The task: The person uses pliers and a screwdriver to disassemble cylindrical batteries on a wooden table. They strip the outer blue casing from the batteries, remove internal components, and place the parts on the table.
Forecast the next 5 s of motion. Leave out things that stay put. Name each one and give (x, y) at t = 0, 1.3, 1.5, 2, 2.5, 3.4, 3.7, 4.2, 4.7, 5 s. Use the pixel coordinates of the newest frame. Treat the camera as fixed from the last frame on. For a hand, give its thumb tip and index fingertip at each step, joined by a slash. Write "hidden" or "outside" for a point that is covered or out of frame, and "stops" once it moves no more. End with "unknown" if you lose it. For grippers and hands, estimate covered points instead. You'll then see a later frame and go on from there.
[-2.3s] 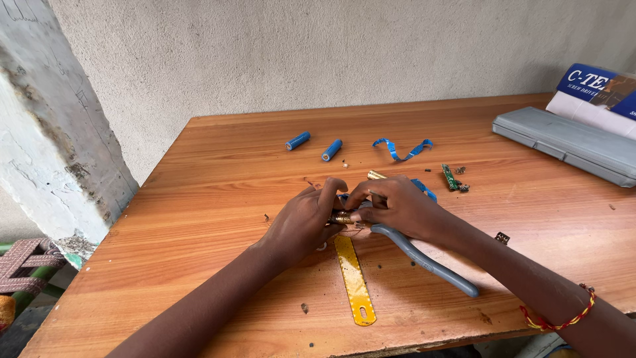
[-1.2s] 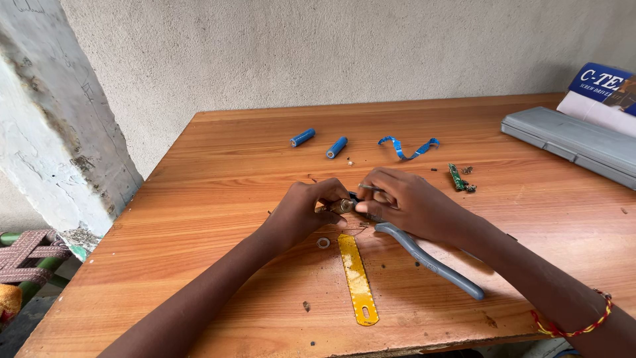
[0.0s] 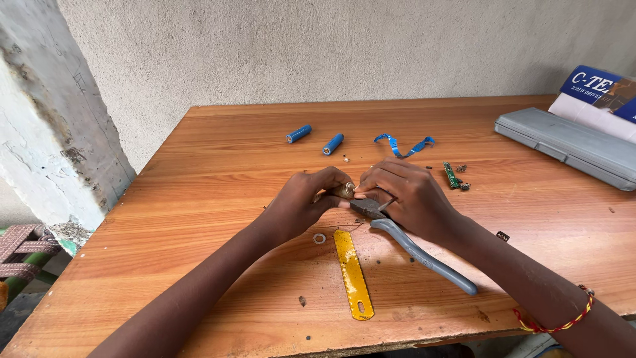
stripped brass-colored battery cell: (343, 190) (317, 200) (308, 199) (301, 212) (303, 211) (312, 207) (315, 205) (323, 210) (331, 223) (328, 222)
green-handled screwdriver: hidden (372, 184) (367, 181) (364, 196) (363, 206) (349, 215) (348, 211) (352, 209) (392, 178) (378, 193)
left hand: (346, 204)/(347, 187) (325, 179)/(315, 185) (314, 178)/(299, 177) (312, 189)/(299, 173) (313, 189)/(303, 174) (315, 191)/(323, 176) (320, 196)/(326, 176) (332, 207)/(327, 187) (339, 224)/(349, 203) (336, 216)/(347, 200)
right hand: (365, 195)/(366, 190) (356, 191)/(368, 178) (370, 188)/(363, 180) (376, 206)/(362, 194) (370, 214)/(361, 199) (362, 221)/(344, 210) (359, 221)/(347, 206) (353, 219)/(343, 203) (396, 159)/(365, 153) (379, 177)/(355, 171)

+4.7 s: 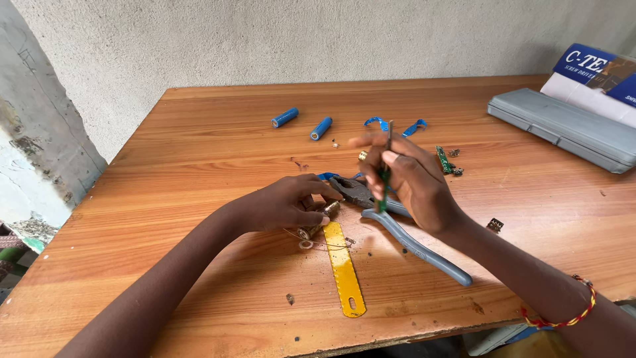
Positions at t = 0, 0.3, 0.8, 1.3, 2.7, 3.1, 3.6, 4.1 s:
stripped brass-colored battery cell: (319, 220) (317, 218) (314, 218) (322, 209) (340, 192) (340, 175) (336, 167) (271, 142)
green-handled screwdriver: (386, 173) (371, 190) (355, 173) (353, 191) (377, 170) (370, 177) (362, 186) (354, 194)
left hand: (328, 221)/(339, 197) (325, 212)/(336, 194) (321, 206)/(329, 195) (325, 202)/(327, 182) (328, 203)/(335, 186) (328, 184)/(334, 169) (312, 172)/(318, 161) (272, 149)/(264, 142)
right hand: (390, 151)/(356, 145) (372, 172)/(345, 165) (357, 186)/(353, 162) (344, 206)/(340, 183) (352, 188)/(358, 189) (355, 174)/(364, 166) (368, 182)/(367, 176) (343, 201)/(336, 162)

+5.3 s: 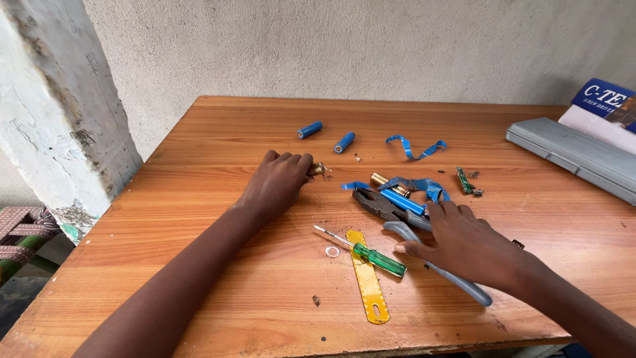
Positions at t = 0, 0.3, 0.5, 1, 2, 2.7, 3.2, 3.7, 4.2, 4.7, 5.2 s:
stripped brass-colored battery cell: (314, 169) (327, 177) (329, 176) (334, 188) (344, 191) (347, 200) (342, 196) (345, 200) stops
gray-handled pliers: (402, 222) (411, 224) (412, 221) (410, 214) (414, 216) (401, 225) (413, 221) (413, 219) (411, 220) (409, 217) (405, 224)
left hand: (310, 177)/(303, 172) (316, 183)/(316, 179) (318, 185)/(318, 181) (317, 191)/(324, 184) (328, 197)/(333, 191) (330, 201)/(340, 193) (329, 197)/(332, 191) (330, 202)/(340, 192) stops
right hand: (404, 250)/(433, 210) (427, 254)/(443, 228) (415, 249)/(427, 218) (412, 228)/(437, 227) (422, 231)/(440, 217) (417, 245)/(439, 234) (430, 236)/(445, 243) (428, 233)/(445, 240) (418, 236)/(444, 242) (422, 233)/(427, 218) (410, 251)/(427, 231)

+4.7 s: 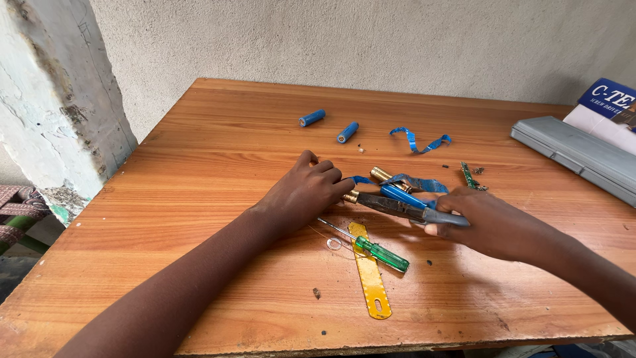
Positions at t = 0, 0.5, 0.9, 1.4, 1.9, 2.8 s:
stripped brass-colored battery cell: (349, 196) (348, 196) (350, 179) outside outside (457, 4)
gray-handled pliers: (423, 214) (420, 221) (425, 199) (440, 122) (447, 110) (433, 137)
left hand: (334, 196)/(345, 187) (337, 197)/(344, 188) (334, 176)/(346, 167) (449, 226)/(400, 143) (449, 218)/(423, 160) (435, 222)/(410, 175)
right hand: (428, 230)/(432, 214) (415, 248)/(431, 227) (425, 220)/(443, 194) (421, 144)/(419, 145) (424, 130)/(420, 129) (410, 153)/(413, 150)

